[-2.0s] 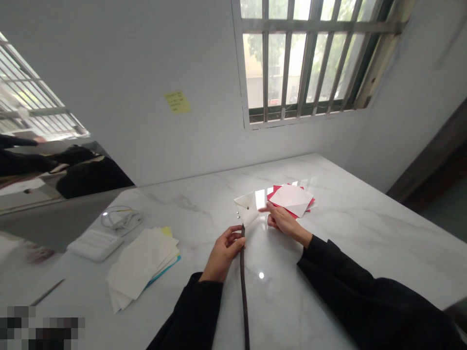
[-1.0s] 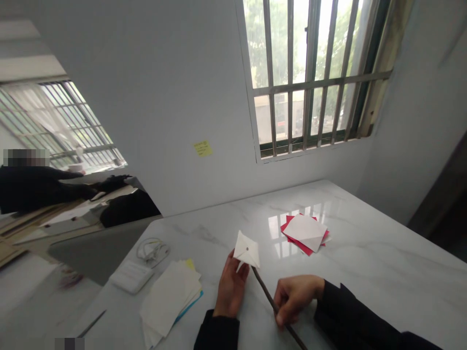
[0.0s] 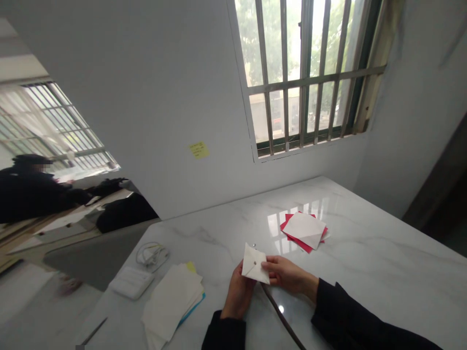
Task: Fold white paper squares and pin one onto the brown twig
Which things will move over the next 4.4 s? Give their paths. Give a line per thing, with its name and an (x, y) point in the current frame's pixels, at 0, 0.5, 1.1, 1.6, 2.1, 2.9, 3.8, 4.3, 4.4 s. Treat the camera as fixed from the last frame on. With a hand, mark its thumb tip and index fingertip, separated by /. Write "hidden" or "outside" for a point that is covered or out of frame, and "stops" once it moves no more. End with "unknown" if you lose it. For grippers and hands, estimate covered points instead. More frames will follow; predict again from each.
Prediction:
white paper square: (255, 263) (254, 258) (253, 261) (249, 262) (249, 263) (250, 262) (238, 257) (243, 257) (246, 258)
brown twig: (282, 318) (264, 326) (269, 336) stops
left hand: (254, 261)/(258, 256) (248, 261)/(247, 259) (242, 259)/(240, 250) (252, 264)/(249, 255) (251, 263)/(248, 255) (255, 266)/(252, 259) (235, 258)/(232, 254) (248, 259)/(240, 249) (255, 263)/(238, 246)
right hand: (261, 264)/(257, 266) (258, 256)/(254, 256) (258, 256)/(256, 258) (257, 259)/(255, 261) (260, 258)/(259, 249) (257, 266)/(254, 265) (265, 251)/(260, 242) (257, 261)/(256, 250) (261, 255)/(259, 252)

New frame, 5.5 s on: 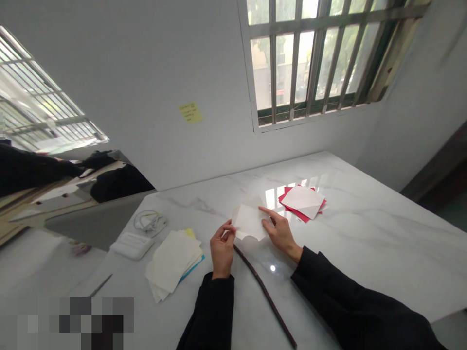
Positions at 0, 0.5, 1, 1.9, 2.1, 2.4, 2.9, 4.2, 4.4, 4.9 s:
white paper square: (250, 223) (249, 229) (243, 237) (168, 262) (172, 260) stops
white paper square: (303, 200) (303, 200) (303, 200) (303, 200) (303, 200) (303, 200) (307, 199) (266, 221) (262, 225) (261, 220)
left hand: (237, 229)/(234, 233) (242, 233)/(236, 219) (231, 226)/(231, 218) (197, 252)/(186, 237) (206, 238)/(205, 233) (234, 226)/(236, 237) (229, 229)/(229, 236) (253, 235)/(246, 212) (257, 234)/(255, 223) (243, 221)/(249, 220)
right hand: (264, 221)/(259, 208) (266, 218)/(265, 212) (258, 229)/(256, 219) (258, 223)/(254, 221) (261, 219)/(257, 220) (267, 216)/(262, 216) (291, 205)/(292, 196) (290, 202)/(286, 200) (280, 203)/(279, 203) (268, 215)/(267, 209)

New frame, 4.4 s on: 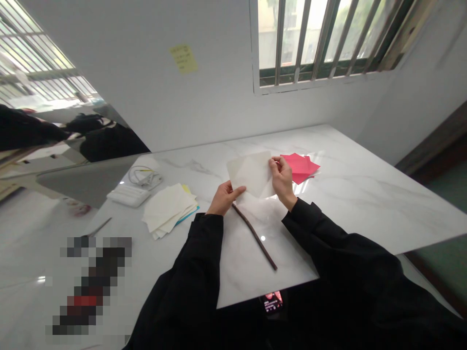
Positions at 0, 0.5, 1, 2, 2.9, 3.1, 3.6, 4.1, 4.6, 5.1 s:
white paper square: (252, 175) (251, 173) (249, 178) (247, 185) (246, 187) (248, 187) (249, 188) stops
left hand: (246, 187)/(246, 181) (233, 175)/(239, 176) (243, 183)/(240, 177) (245, 185)/(241, 176) (244, 185)/(240, 179) (246, 186)/(242, 179) stops
right hand: (271, 160)/(270, 162) (259, 174)/(259, 170) (256, 171)/(255, 169) (248, 183)/(247, 184) (254, 183)/(251, 189) (252, 184)/(252, 191) stops

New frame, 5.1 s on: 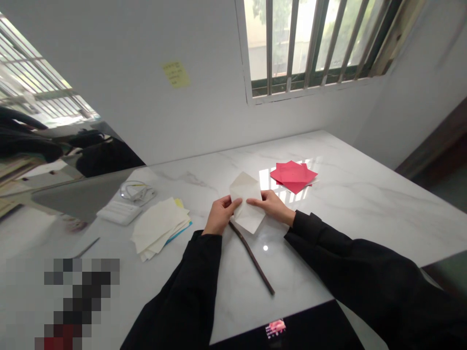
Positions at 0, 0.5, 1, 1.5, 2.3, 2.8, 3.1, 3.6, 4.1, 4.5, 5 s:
white paper square: (247, 202) (245, 200) (241, 198) (242, 199) (243, 199) (243, 200) (242, 202) (245, 203) (258, 187) stops
left hand: (243, 198)/(243, 197) (242, 197)/(241, 196) (238, 195)/(235, 193) (240, 196)/(237, 194) (237, 194)/(239, 198) (242, 198)/(240, 198) (243, 198)/(240, 199) (248, 200)/(245, 201) (242, 201)/(235, 184) (251, 203)/(246, 199) (248, 200)/(242, 193)
right hand: (246, 200)/(248, 202) (250, 192)/(252, 205) (255, 186)/(252, 202) (251, 192)/(254, 206) (251, 193)/(255, 201) (250, 194)/(254, 200) (249, 196)/(256, 202) (247, 203)/(250, 208) (257, 187)/(257, 188) (257, 187)/(257, 188) unknown

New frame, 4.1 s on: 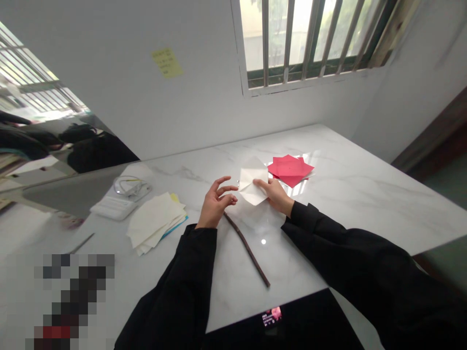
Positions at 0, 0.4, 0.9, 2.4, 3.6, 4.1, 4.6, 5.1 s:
white paper square: (253, 181) (254, 181) (252, 180) (232, 183) (235, 196) stops
left hand: (237, 195)/(230, 178) (246, 197)/(242, 193) (243, 194)/(237, 187) (236, 190)/(233, 188) (226, 186)/(221, 187) (236, 191)/(233, 187) (224, 182)/(232, 185) (240, 197)/(236, 189)

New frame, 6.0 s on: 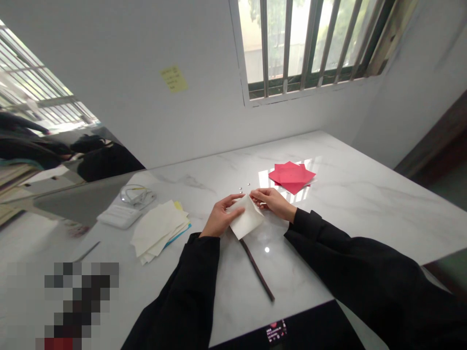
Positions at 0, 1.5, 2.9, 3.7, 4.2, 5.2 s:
white paper square: (245, 218) (241, 204) (245, 203) (246, 203) (244, 204) (237, 197)
left hand: (247, 208)/(245, 196) (240, 200)/(237, 194) (247, 204)/(243, 194) (237, 196)/(243, 198) (234, 192)/(242, 198) (238, 197)/(237, 195)
right hand: (251, 192)/(251, 201) (247, 200)/(249, 204) (246, 198)/(249, 208) (246, 198)/(250, 208) (246, 202)/(249, 209) (245, 203)/(249, 210)

